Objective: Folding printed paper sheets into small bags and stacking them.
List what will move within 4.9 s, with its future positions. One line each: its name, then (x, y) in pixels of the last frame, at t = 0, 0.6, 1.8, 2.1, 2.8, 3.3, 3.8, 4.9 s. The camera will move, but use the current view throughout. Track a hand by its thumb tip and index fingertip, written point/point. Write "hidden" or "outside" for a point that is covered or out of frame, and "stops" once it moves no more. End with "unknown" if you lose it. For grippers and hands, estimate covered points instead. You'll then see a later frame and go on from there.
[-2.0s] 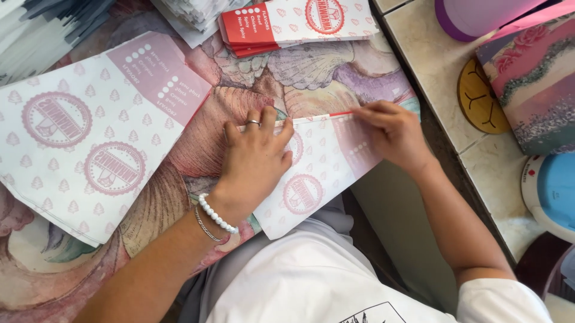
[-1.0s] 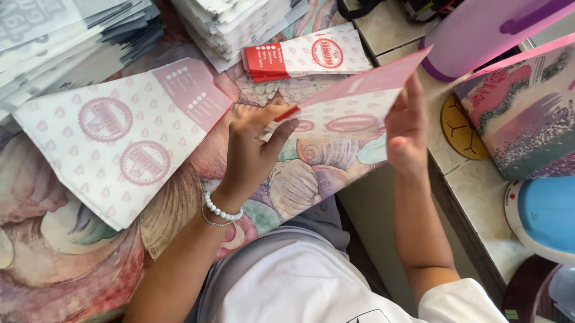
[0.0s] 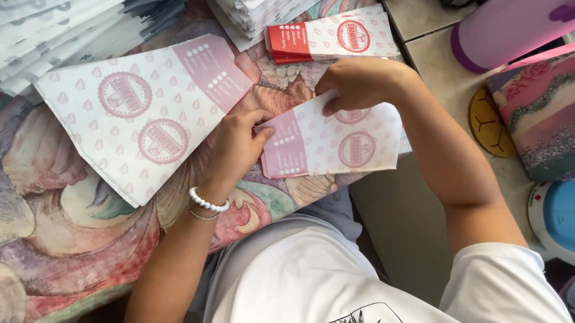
red and white printed paper bag sheet: (332, 139) (329, 127) (322, 124) (323, 122) (322, 122) (324, 120) (323, 121) (329, 127)
left hand: (274, 131)/(274, 117) (266, 132)/(271, 124) (271, 179)/(272, 176) (272, 180)/(275, 172) (272, 180)/(271, 179) (271, 181)/(266, 181) (270, 182)/(261, 180) (268, 143)/(261, 128)
right hand: (330, 112)/(337, 103) (299, 188)/(288, 176) (287, 175)/(289, 174) (289, 175)/(292, 173) (289, 175)/(288, 174) (290, 172)/(290, 173) (291, 171)/(292, 172) (344, 179)/(341, 167)

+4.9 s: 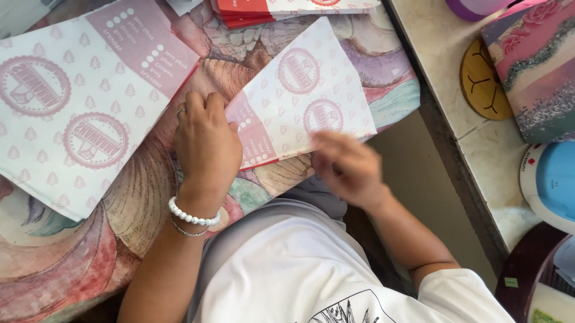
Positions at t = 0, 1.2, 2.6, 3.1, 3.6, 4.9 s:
red and white printed paper bag sheet: (301, 103) (294, 93) (310, 114) (307, 114) (304, 113) (311, 113)
left hand: (232, 129)/(220, 111) (221, 100)/(224, 97) (246, 155)/(253, 149) (243, 160)/(247, 155) (248, 167)/(252, 156) (244, 155)/(249, 153)
right hand: (320, 165)/(314, 153) (330, 117)/(332, 114) (276, 150)/(275, 148) (282, 148)/(274, 145) (291, 146)/(286, 146) (356, 134)/(350, 129)

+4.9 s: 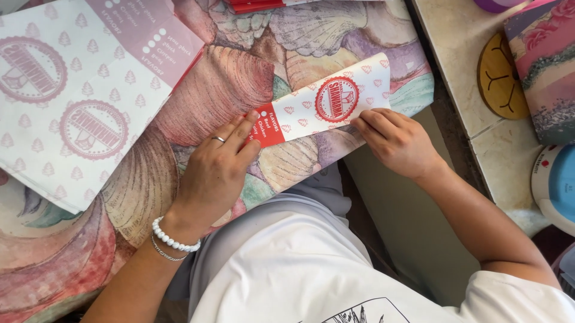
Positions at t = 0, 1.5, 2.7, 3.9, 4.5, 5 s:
left hand: (248, 148)/(253, 145) (244, 151)/(256, 147) (249, 160)/(282, 138) (240, 159)/(281, 142) (239, 155)/(250, 150) (242, 170)/(261, 151)
right hand: (365, 129)/(359, 123) (379, 117)/(377, 117) (324, 139)/(314, 131) (362, 135)/(342, 123) (305, 147)/(292, 137) (299, 151)/(278, 143)

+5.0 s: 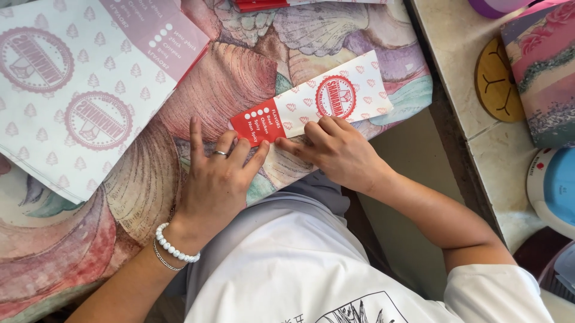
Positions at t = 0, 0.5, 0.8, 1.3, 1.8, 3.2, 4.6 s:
red and white printed paper bag sheet: (314, 101) (317, 100) (317, 100) (318, 99) (319, 93) (319, 101) (340, 79)
left hand: (245, 165)/(264, 146) (259, 139)/(264, 141) (259, 140)/(268, 140) (264, 145)/(287, 133) (269, 142)/(289, 135) (260, 150)/(295, 134) (267, 103)/(288, 97)
right hand: (302, 147)/(281, 139) (357, 127)/(345, 123) (361, 126)/(355, 121) (358, 124)/(350, 119) (306, 105)/(286, 92) (383, 128)/(350, 125) (391, 49)/(404, 13)

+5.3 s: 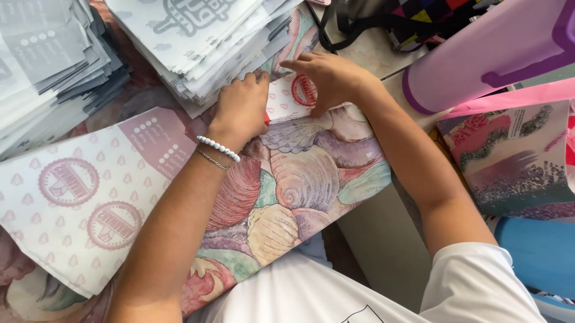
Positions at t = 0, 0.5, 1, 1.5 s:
left hand: (263, 130)/(264, 74) (256, 130)/(265, 76) (257, 135)/(261, 129) (258, 141)/(266, 124)
right hand: (314, 121)/(281, 61) (297, 125)/(282, 101) (295, 116)/(282, 121) (345, 107)/(335, 108)

